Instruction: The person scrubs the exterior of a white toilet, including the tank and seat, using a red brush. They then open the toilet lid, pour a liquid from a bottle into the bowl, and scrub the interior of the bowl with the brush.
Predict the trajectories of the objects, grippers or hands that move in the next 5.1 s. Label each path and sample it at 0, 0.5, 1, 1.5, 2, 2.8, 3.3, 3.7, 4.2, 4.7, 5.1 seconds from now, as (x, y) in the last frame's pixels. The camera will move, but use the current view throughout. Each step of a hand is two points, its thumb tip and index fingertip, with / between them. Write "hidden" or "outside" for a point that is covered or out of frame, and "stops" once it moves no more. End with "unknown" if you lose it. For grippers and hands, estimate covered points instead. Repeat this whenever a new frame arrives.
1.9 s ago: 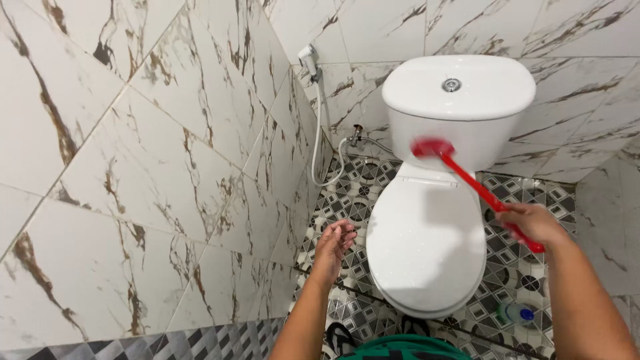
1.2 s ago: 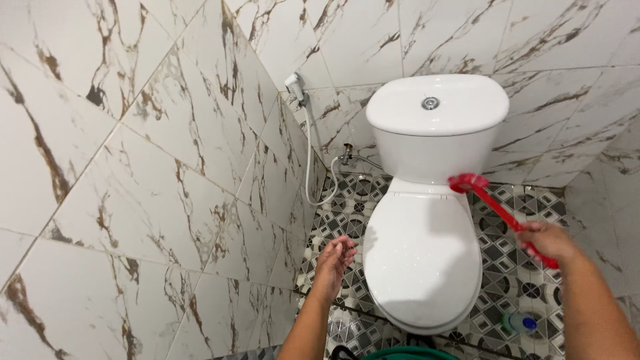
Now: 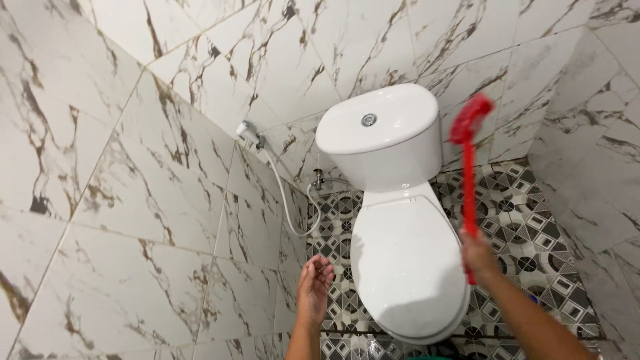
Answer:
red toilet brush: (469, 180) (453, 205) (472, 191) (458, 186) (415, 194) (431, 182) (447, 147) (404, 142) (392, 127) (377, 178) (400, 178)
left hand: (310, 265)/(318, 257) (303, 268)/(313, 260) (298, 286)/(306, 276) (307, 280)/(315, 271) (296, 288)/(305, 280) (296, 288)/(305, 277) (294, 288)/(304, 276) (291, 293)/(300, 280) (275, 297)/(283, 283) (247, 286)/(255, 273) (243, 278)/(252, 266)
right hand: (462, 230)/(460, 236) (448, 230)/(452, 237) (509, 204)/(519, 208) (507, 197)/(509, 190) (448, 198)/(458, 200) (482, 197)/(496, 189) (509, 180)/(529, 179) (451, 160)/(460, 153) (433, 149)/(440, 145) (410, 183)/(432, 194) (450, 212)/(468, 204)

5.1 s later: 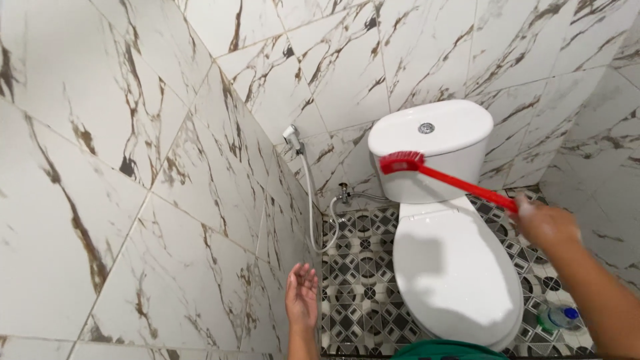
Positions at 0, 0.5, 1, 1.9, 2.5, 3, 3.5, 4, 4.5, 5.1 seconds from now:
red toilet brush: (455, 182) (446, 182) (450, 187) (511, 186) (503, 172) (497, 154) (446, 213) (451, 223) (471, 227) (485, 279)
left hand: (291, 277)/(298, 265) (296, 278)/(305, 266) (304, 279)/(311, 268) (304, 298)/(311, 283) (326, 292)/(333, 278) (318, 307)/(325, 291) (308, 324)/(314, 309) (307, 357)/(311, 341) (312, 353)/(317, 337) (303, 354)/(312, 340)
right hand: (513, 214)/(527, 208) (497, 204)/(503, 220) (503, 197)/(503, 219) (565, 224)/(580, 220) (511, 195)/(505, 206) (503, 190)/(511, 197) (490, 233)/(492, 222) (491, 247)/(508, 251) (514, 253)/(529, 253) (534, 317)/(552, 325)

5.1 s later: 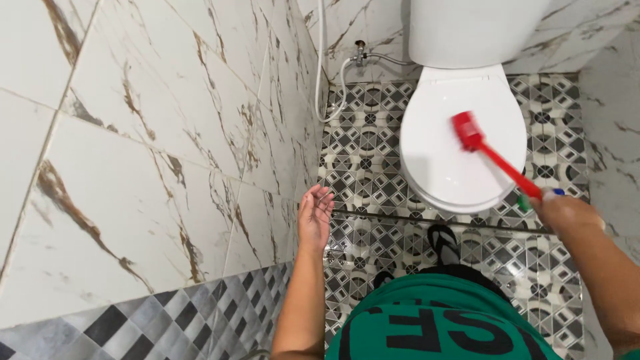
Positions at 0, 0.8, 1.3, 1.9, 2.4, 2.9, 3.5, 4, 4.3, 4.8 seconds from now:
red toilet brush: (499, 161) (493, 187) (499, 189) (500, 185) (518, 142) (491, 144) (487, 120) (446, 124) (484, 121) (443, 148)
left hand: (307, 196)/(316, 188) (314, 199)/(322, 191) (483, 228)/(482, 207) (549, 290)/(565, 225) (536, 250)/(525, 203) (459, 209)/(455, 188) (392, 164)/(394, 156) (386, 153)/(390, 145) (382, 151)/(386, 143) (388, 159)/(391, 153)
right hand: (538, 196)/(551, 206) (528, 222)/(541, 213) (516, 228)/(520, 218) (478, 218)/(475, 193) (527, 195)/(519, 192) (521, 180)/(516, 161) (493, 159)/(498, 147) (484, 162)/(487, 143) (491, 159)/(501, 148) (476, 170)/(485, 172)

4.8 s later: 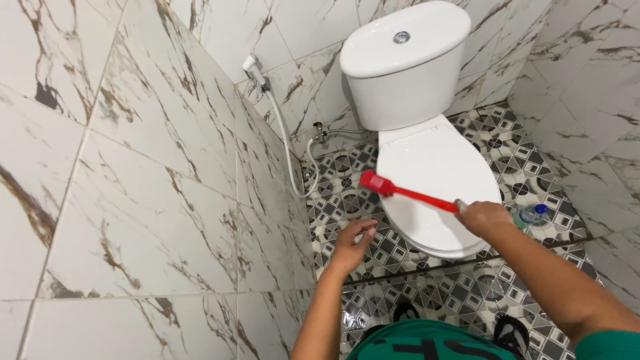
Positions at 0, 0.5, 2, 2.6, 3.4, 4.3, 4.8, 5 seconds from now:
red toilet brush: (418, 196) (467, 175) (424, 142) (444, 208) (489, 199) (500, 191) (485, 173) (478, 171)
left hand: (374, 231)/(374, 222) (374, 225)/(376, 217) (411, 270)/(405, 260) (421, 289)/(415, 279) (442, 343)/(435, 329) (450, 301)/(443, 288) (444, 290)/(436, 278) (441, 291)/(433, 280)
right hand: (456, 210)/(464, 206) (486, 201)/(497, 216) (466, 153)/(465, 149) (492, 198)/(481, 184) (538, 217)/(550, 218) (565, 202)/(558, 189) (537, 185)/(537, 174) (531, 169)/(543, 175)

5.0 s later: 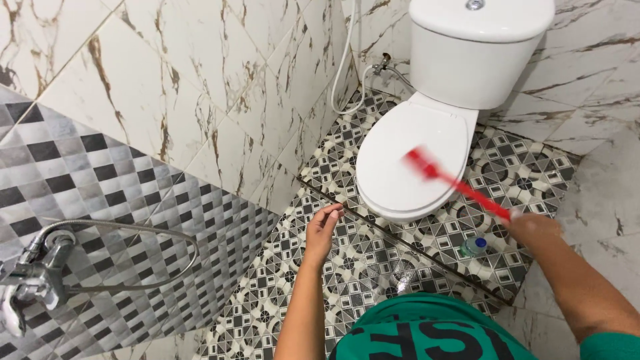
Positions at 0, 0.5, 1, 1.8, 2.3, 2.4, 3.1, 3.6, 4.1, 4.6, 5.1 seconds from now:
red toilet brush: (462, 187) (464, 165) (439, 190) (433, 189) (450, 143) (454, 141) (457, 147) (448, 151) (405, 138) (449, 163) (466, 169)
left hand: (336, 213)/(339, 206) (329, 217)/(332, 210) (330, 212)/(334, 205) (315, 178)/(321, 172) (305, 158)/(311, 154) (304, 155)/(311, 152) (310, 150)/(316, 147) (327, 145)/(335, 144) (324, 148)/(332, 147) (334, 145)/(342, 145) (332, 146)/(341, 145)
right hand: (503, 215)/(510, 230) (497, 198)/(510, 201) (488, 211)/(496, 197) (483, 191)/(494, 215) (459, 175)/(473, 190) (453, 169)/(463, 191) (455, 181)/(464, 192) (457, 186)/(467, 190) (428, 168)/(435, 163) (467, 195)/(471, 207) (459, 200)/(468, 208)

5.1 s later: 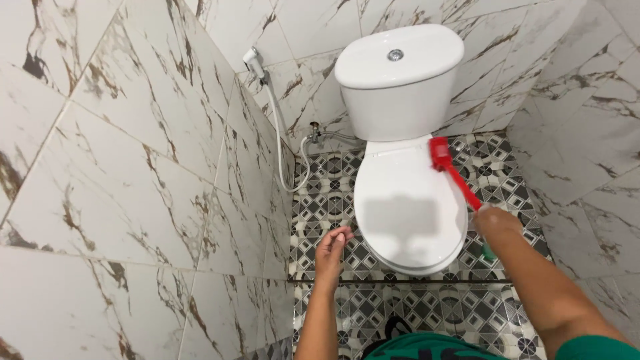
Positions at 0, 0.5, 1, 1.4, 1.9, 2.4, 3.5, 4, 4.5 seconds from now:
red toilet brush: (460, 181) (467, 192) (444, 240) (462, 242) (477, 195) (467, 222) (427, 232) (401, 199) (389, 190)
left hand: (341, 235)/(347, 228) (344, 238)/(349, 230) (361, 246)/(364, 238) (371, 262)/(373, 253) (372, 279)/(373, 269) (366, 289)/(366, 279) (327, 300)/(327, 290) (290, 293)/(293, 284) (296, 270)/(300, 262)
right hand: (476, 212)/(485, 214) (496, 225)/(509, 232) (495, 249)/(506, 242) (518, 251)/(525, 240) (524, 228)/(533, 221) (525, 232)/(535, 222) (475, 237)/(491, 231) (435, 219)/(452, 218) (424, 214)/(435, 215)

